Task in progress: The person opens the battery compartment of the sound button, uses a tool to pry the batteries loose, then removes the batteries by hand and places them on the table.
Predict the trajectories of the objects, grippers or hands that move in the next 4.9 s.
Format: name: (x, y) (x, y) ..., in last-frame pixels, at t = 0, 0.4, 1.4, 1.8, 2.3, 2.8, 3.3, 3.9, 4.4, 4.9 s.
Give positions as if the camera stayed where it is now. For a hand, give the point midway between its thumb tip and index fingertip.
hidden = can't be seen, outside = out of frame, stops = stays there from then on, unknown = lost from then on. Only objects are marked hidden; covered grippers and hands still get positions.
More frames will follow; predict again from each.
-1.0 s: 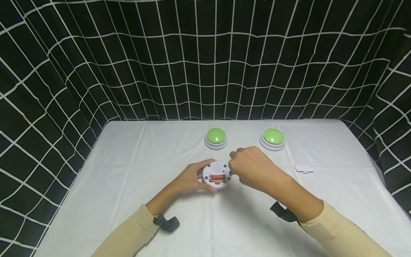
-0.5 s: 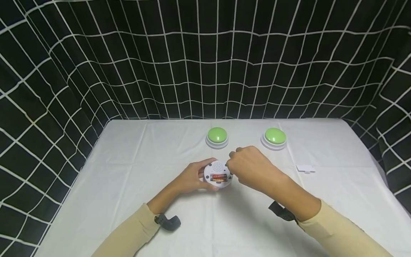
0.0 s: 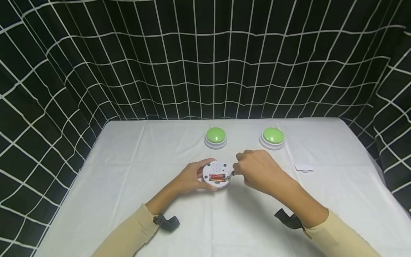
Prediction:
yellow-handled screwdriver: (232, 174) (235, 174) (237, 174) (238, 174) (241, 176) (241, 176) (240, 180) (222, 196) (215, 197) (218, 199)
right hand: (247, 169) (247, 171) (249, 172) (249, 171) (251, 173) (251, 172) (249, 175) (233, 190) (228, 192) (231, 194)

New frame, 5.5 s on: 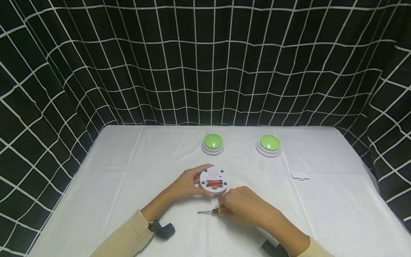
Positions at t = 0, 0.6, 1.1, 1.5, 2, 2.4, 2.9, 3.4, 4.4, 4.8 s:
right hand: (231, 205) (232, 208) (230, 208) (228, 208) (227, 197) (231, 179) (230, 177) (230, 178) (230, 176) (233, 175)

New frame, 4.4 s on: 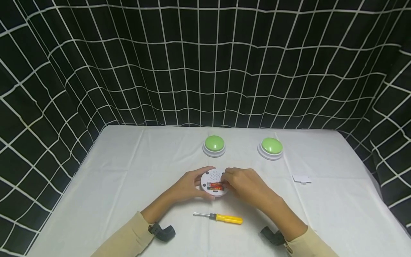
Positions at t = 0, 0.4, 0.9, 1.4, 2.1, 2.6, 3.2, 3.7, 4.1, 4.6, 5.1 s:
red battery: (217, 184) (219, 183) (225, 178) (234, 175) (255, 168) (266, 165) (273, 166) (272, 170) stops
right hand: (231, 179) (234, 178) (239, 175) (246, 171) (266, 165) (275, 163) (281, 163) (278, 166) (280, 166) stops

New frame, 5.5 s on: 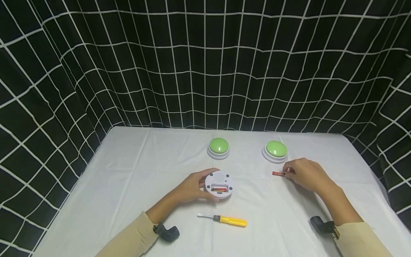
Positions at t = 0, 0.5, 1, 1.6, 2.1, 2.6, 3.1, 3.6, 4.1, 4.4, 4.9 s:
right hand: (286, 170) (288, 165) (280, 170) (267, 174) (252, 177) (238, 181) (231, 185) stops

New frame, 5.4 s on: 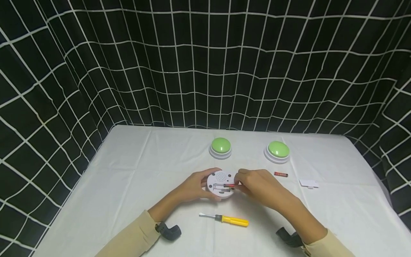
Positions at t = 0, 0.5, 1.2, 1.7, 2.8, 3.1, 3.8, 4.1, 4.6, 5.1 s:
red battery: (231, 186) (241, 184) (253, 183) (263, 182) (278, 183) (282, 180) stops
right hand: (243, 181) (251, 181) (263, 180) (272, 179) (287, 179) stops

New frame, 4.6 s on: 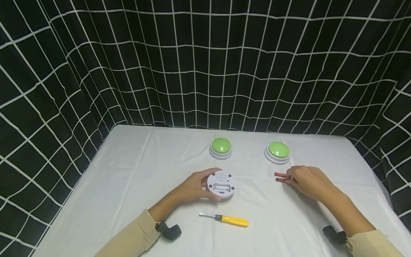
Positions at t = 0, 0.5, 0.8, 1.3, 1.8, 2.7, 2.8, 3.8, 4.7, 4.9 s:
round white sound button: (221, 184) (221, 184) (221, 184) (221, 184) (221, 184) (221, 184) (221, 184) (216, 176) (187, 151) (182, 148)
right hand: (288, 177) (288, 177) (288, 177) (271, 176) (252, 178) (236, 180) (236, 179) (229, 173) (204, 149) (200, 145)

